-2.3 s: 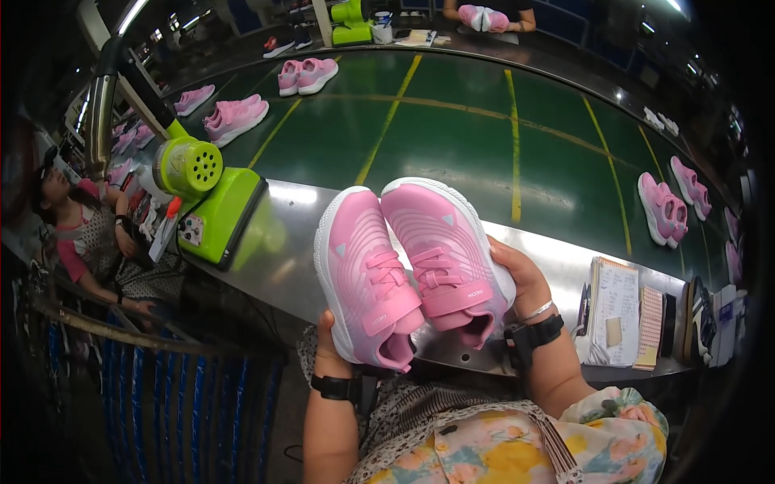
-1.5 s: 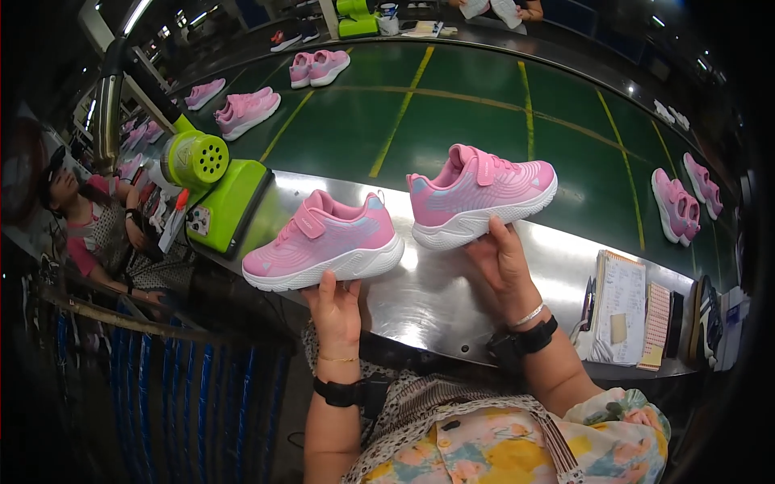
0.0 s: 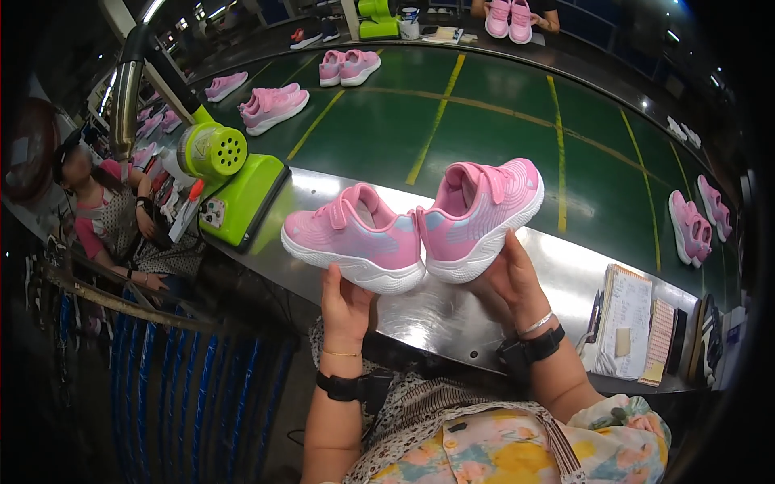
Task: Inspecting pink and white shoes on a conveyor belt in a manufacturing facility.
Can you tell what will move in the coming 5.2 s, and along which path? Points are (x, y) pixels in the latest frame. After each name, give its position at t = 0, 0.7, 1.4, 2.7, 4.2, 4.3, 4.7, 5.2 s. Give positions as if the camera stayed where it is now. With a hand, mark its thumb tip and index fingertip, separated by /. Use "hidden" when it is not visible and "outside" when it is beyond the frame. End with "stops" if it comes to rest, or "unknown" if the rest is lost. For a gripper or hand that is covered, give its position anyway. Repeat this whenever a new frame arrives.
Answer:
pink and white sneaker: (355, 242) (398, 251) (464, 210) (408, 273) (407, 267) (408, 271) (393, 282) (569, 258)
pink and white sneaker: (480, 218) (451, 240) (501, 257) (458, 263) (460, 253) (458, 257) (454, 259) (618, 247)
left hand: (334, 264)/(338, 244) (361, 268)/(363, 257) (363, 271)/(368, 262) (379, 274)/(377, 256) (409, 215)/(408, 222) (425, 241)/(422, 241) (429, 273)/(421, 250) (384, 292)/(389, 287)
right hand: (504, 229)/(483, 212) (492, 233)/(489, 223) (500, 266)/(484, 229) (490, 272)/(495, 239) (452, 201)/(455, 211) (477, 238)/(477, 233) (457, 357)/(457, 315) (558, 314)/(570, 269)

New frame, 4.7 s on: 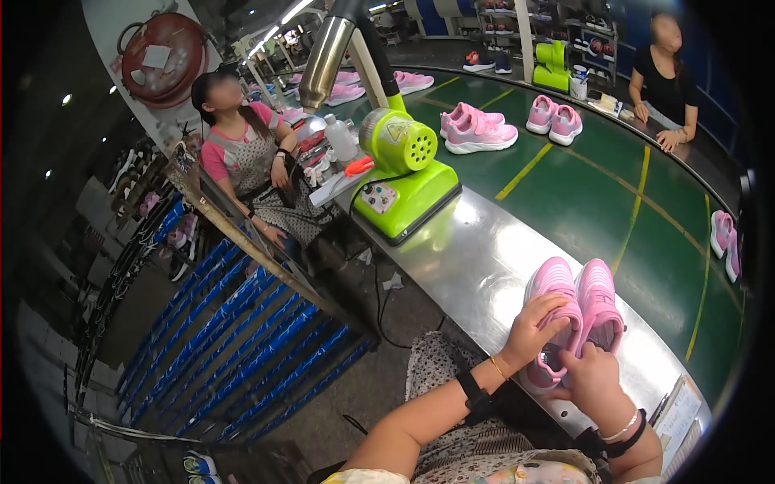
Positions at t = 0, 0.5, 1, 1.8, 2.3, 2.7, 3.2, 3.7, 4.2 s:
pink and white sneaker: (552, 317) (651, 327) hidden hidden hidden hidden hidden hidden hidden
pink and white sneaker: (599, 312) (689, 332) hidden hidden hidden hidden hidden hidden hidden
left hand: (561, 321)/(561, 299) (514, 326)/(518, 323) (513, 330)/(516, 328) (509, 333)/(511, 332) (507, 333)/(510, 333) (524, 333)/(524, 330) (510, 329)/(512, 332) (512, 330)/(514, 330) (528, 334)/(527, 329)
right hand: (552, 400)/(568, 363) (636, 385)/(655, 351) (665, 338)/(671, 330) (599, 309)/(572, 313) (599, 306)/(572, 314) (614, 306)/(587, 314) (603, 308)/(577, 314) (604, 307)/(576, 314) (615, 305)/(590, 314)

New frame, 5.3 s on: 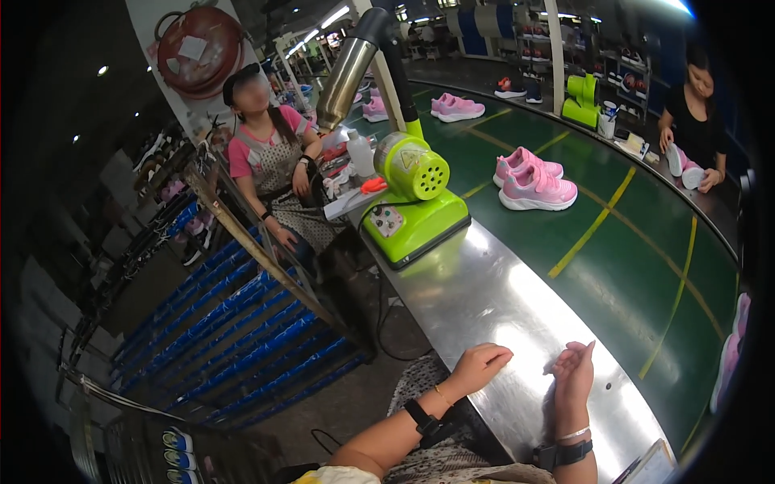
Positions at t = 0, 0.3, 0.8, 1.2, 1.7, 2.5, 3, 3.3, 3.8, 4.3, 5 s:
pink and white sneaker: (528, 167) (528, 167) (528, 167) (528, 167) (533, 174) (472, 328) (321, 207) (319, 194) (419, 266) (491, 340) (493, 339)
pink and white sneaker: (538, 190) (538, 190) (538, 190) (538, 190) (553, 199) (537, 342) (543, 343) (531, 342) (531, 344) (541, 349) (555, 366)
left hand: (509, 356)/(510, 352) (509, 356)/(508, 353) (510, 359)/(510, 358) (512, 368)/(512, 367) (505, 375)/(506, 373) (443, 317)/(480, 315) (312, 219)/(331, 201) (310, 198)/(328, 184) (397, 271)/(431, 264) (474, 333)/(476, 314) (458, 356)/(475, 343)
right hand: (594, 342)/(570, 348) (594, 341)/(571, 347) (548, 341)/(545, 341) (530, 222)/(538, 200) (513, 190)/(521, 186) (509, 390)/(516, 364) (526, 385)/(531, 376) (516, 379)/(517, 375) (523, 379)/(531, 366) (556, 369)/(573, 341) (555, 390)/(559, 361)

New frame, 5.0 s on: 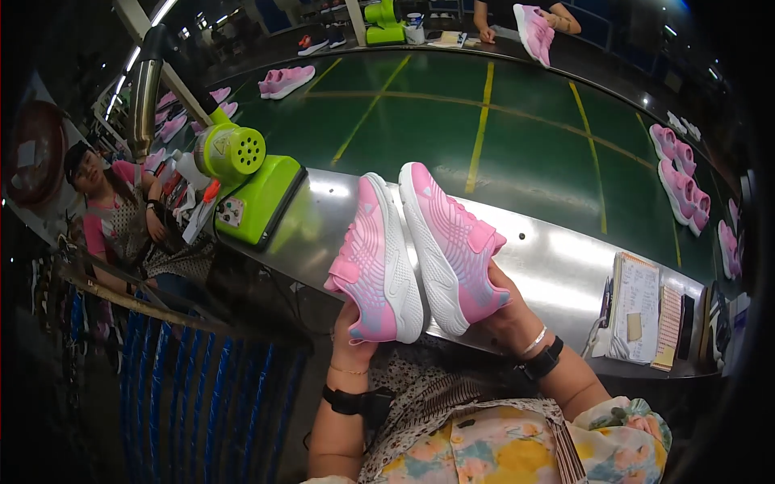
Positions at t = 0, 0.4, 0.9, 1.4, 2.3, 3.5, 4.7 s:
pink and white sneaker: (378, 260) (383, 266) (382, 266) (378, 258) (385, 250) (389, 250) (403, 279)
pink and white sneaker: (451, 248) (451, 252) (454, 249) (452, 237) (453, 234) (462, 240) (478, 264)
left hand: (360, 295)/(370, 275) (361, 300)/(376, 282) (358, 305)/(369, 286) (383, 316)/(359, 273) (393, 321)/(362, 274) (391, 320)/(364, 272) (377, 286)/(380, 267)
right hand: (472, 270)/(459, 245) (471, 280)/(461, 251) (473, 290)/(467, 250) (482, 283)/(478, 238) (481, 298)/(481, 250) (485, 301)/(488, 251) (507, 264)/(499, 242)

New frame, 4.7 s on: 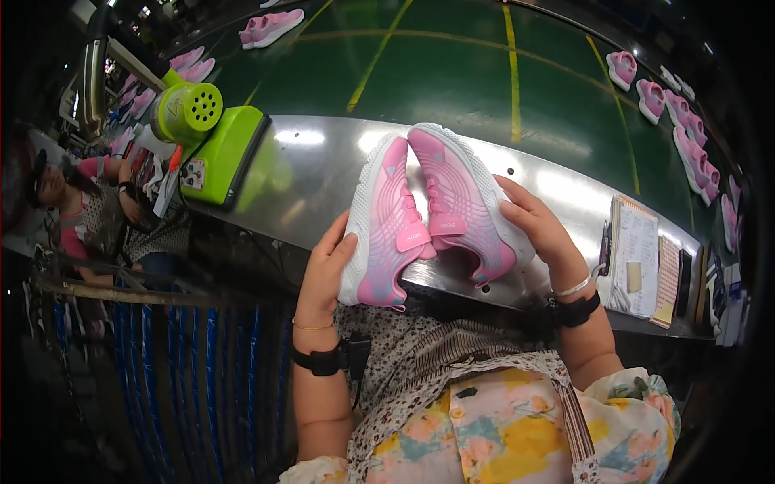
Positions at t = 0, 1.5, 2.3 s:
pink and white sneaker: (383, 224) (389, 211) (386, 205)
pink and white sneaker: (467, 203) (449, 198) (449, 188)
left hand: (354, 234)/(357, 212) (376, 217)/(369, 183) (380, 141)/(380, 152)
right hand: (501, 202)/(490, 179) (467, 196)/(465, 159) (431, 124)/(437, 137)

